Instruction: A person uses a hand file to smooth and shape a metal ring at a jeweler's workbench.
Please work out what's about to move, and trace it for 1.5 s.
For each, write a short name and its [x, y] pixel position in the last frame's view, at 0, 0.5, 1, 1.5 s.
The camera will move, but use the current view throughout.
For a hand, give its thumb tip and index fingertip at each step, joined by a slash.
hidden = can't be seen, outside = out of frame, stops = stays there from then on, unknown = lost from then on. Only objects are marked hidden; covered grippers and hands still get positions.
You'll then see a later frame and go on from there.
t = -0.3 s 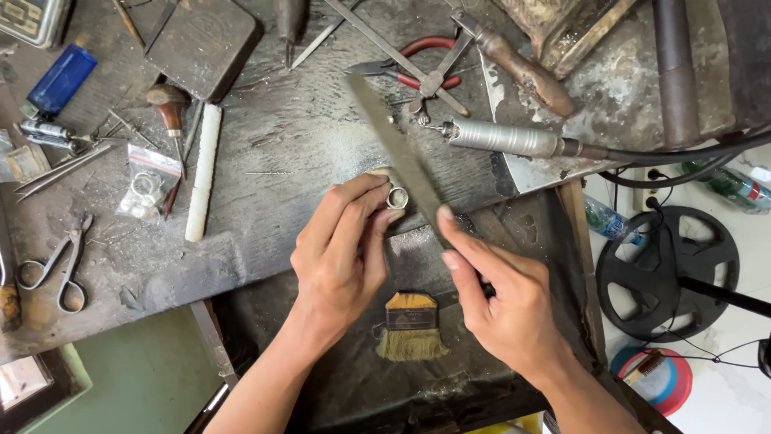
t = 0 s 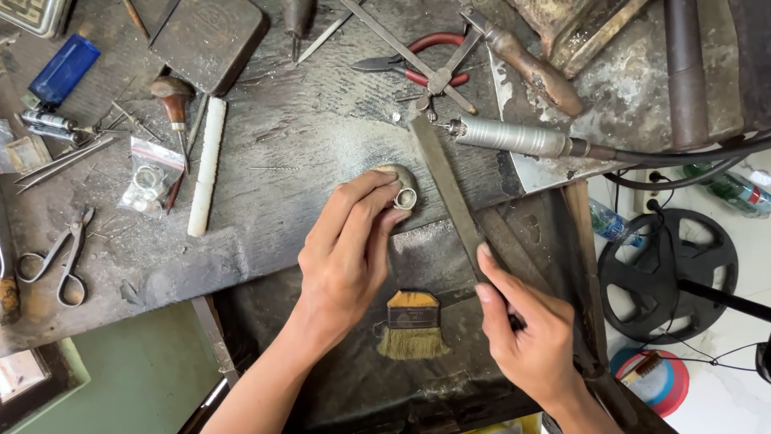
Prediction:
flat metal hand file: [465, 225] [460, 258] [447, 260] [462, 272]
left hand: [396, 203]/[398, 189] [397, 209]/[388, 214] [402, 210]/[392, 189] [402, 208]/[397, 196]
right hand: [483, 289]/[483, 254] [476, 321]/[479, 284] [458, 313]/[461, 282] [469, 321]/[476, 292]

